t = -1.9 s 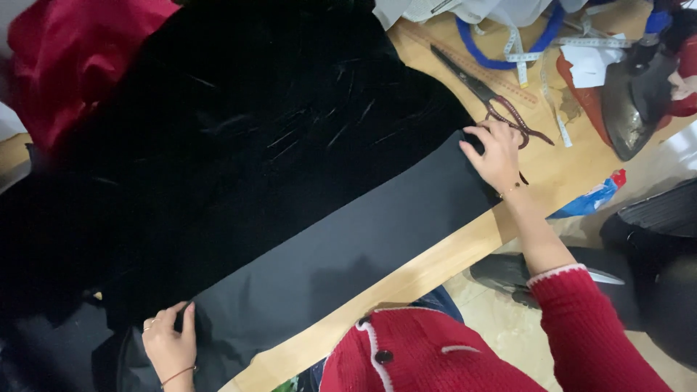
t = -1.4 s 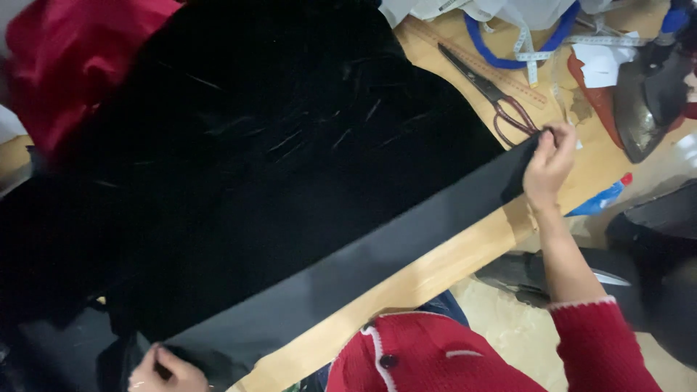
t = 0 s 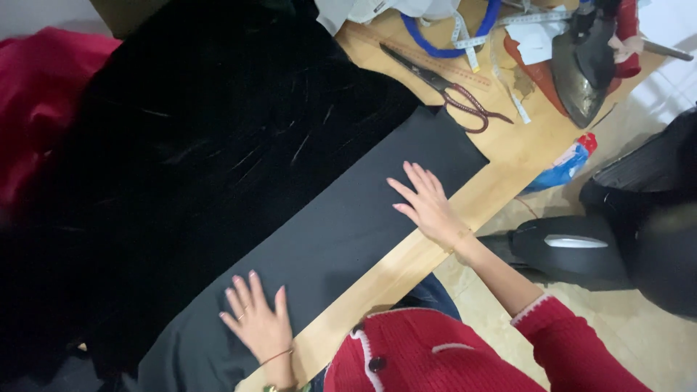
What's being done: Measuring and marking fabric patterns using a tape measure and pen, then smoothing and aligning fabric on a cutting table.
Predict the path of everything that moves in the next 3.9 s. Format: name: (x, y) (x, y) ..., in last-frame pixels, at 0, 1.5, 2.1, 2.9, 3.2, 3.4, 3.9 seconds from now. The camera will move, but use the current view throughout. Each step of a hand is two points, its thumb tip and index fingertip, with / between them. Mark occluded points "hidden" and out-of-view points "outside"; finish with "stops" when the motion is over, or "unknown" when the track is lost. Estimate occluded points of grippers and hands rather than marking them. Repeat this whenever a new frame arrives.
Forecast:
black velvet fabric with dark grey backing: (245, 191) (248, 203) (238, 204) (230, 222) (221, 231) stops
left hand: (279, 289)/(249, 274) (360, 233)/(331, 212) (236, 321)/(204, 315) (281, 296)/(243, 295) (279, 305)/(247, 297) (263, 324)/(229, 319) (249, 339)/(212, 337)
right hand: (396, 204)/(389, 180) (382, 188)/(371, 165) (405, 142)/(396, 117) (381, 185)/(376, 160) stops

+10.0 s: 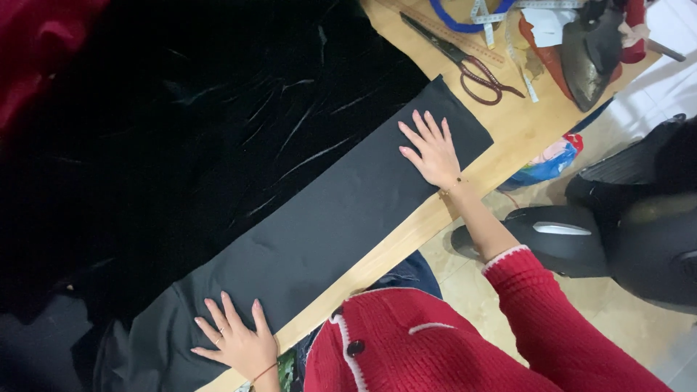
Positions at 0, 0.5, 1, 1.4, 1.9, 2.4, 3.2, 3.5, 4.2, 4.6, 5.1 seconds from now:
black velvet fabric with dark grey backing: (240, 163) (240, 163) (252, 160) (254, 160) (260, 160) (259, 160) (264, 162) (263, 158) (265, 160) (262, 156) (261, 164)
left hand: (255, 304)/(223, 296) (253, 302)/(219, 295) (229, 272)/(217, 256) (199, 281)/(187, 276) (183, 316)/(180, 314) (183, 324)/(181, 325) (147, 370)/(147, 363) (155, 391)/(156, 386) (152, 316)/(151, 319) (141, 328)/(143, 328) (170, 304)/(140, 307)
right hand: (401, 148)/(400, 124) (402, 149)/(400, 124) (415, 114)/(412, 90) (424, 94)/(421, 78) (441, 88)/(436, 80) (444, 84)/(440, 82) (513, 71)/(507, 69) (529, 89)/(527, 88) (451, 72)/(447, 73) (474, 61)/(466, 60) (448, 74)/(443, 62)

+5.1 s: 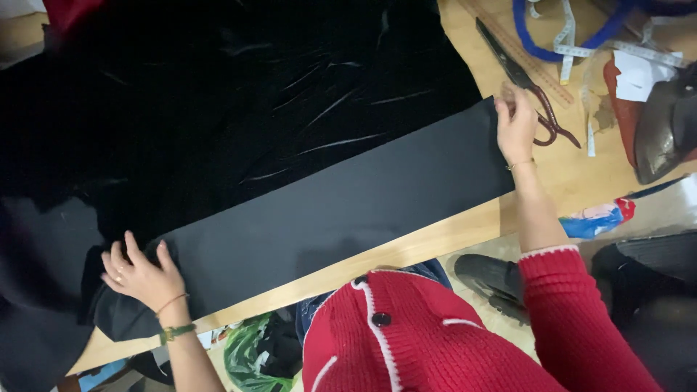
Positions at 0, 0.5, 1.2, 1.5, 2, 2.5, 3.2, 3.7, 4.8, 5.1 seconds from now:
black velvet fabric with dark grey backing: (283, 136) (289, 137) (290, 123) (299, 124) (314, 113) (307, 120) (297, 128) (299, 126) (289, 126) (288, 129)
left hand: (161, 241)/(134, 235) (281, 231)/(249, 211) (245, 246)/(208, 237) (242, 254)/(204, 247) (168, 245)/(157, 243) (148, 252)/(140, 250) (168, 242)/(164, 239) (149, 243)/(122, 232) (231, 244)/(205, 224) (217, 274)/(188, 256)
right hand: (502, 102)/(501, 87) (448, 150)/(453, 123) (452, 137)/(460, 109) (455, 147)/(462, 119) (340, 193)/(327, 166) (283, 218)/(267, 197) stops

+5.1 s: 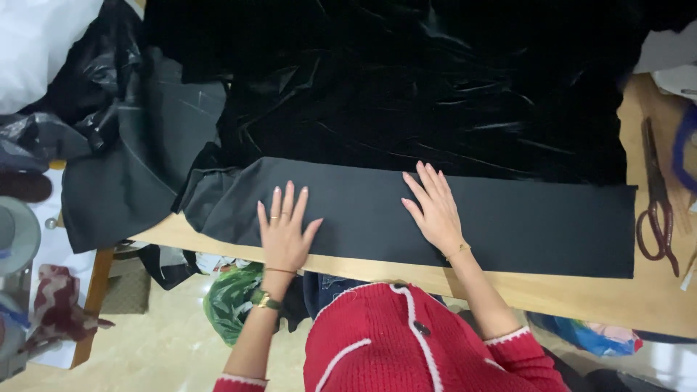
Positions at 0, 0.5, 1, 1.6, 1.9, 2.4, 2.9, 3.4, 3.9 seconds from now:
black velvet fabric with dark grey backing: (419, 120) (425, 123) (405, 132) (425, 117) (419, 121) stops
left hand: (321, 219)/(305, 189) (347, 211)/(330, 181) (346, 201)/(333, 172) (438, 226)/(427, 194) (505, 239)/(504, 205) (462, 222)/(443, 194) (388, 235)/(362, 214) (240, 195)/(203, 184) (283, 58)/(257, 19)
right hand: (404, 199)/(403, 173) (408, 204)/(408, 177) (560, 239)/(579, 221) (652, 273)/(674, 258) (657, 248)/(680, 232) (585, 204)/(601, 179) (594, 202)/(607, 180) (493, 204)/(501, 178) (515, 225)/(531, 205)

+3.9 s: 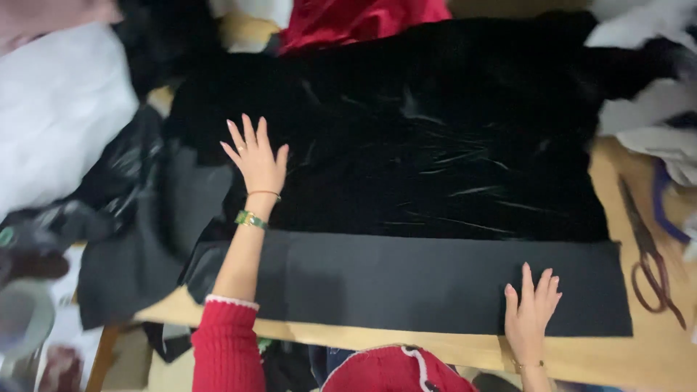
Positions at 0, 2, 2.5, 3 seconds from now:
black velvet fabric with dark grey backing: (408, 185) (410, 178) (408, 169) (411, 158)
left hand: (285, 147)/(264, 119) (239, 50)/(224, 55) (231, 30)/(229, 36) outside

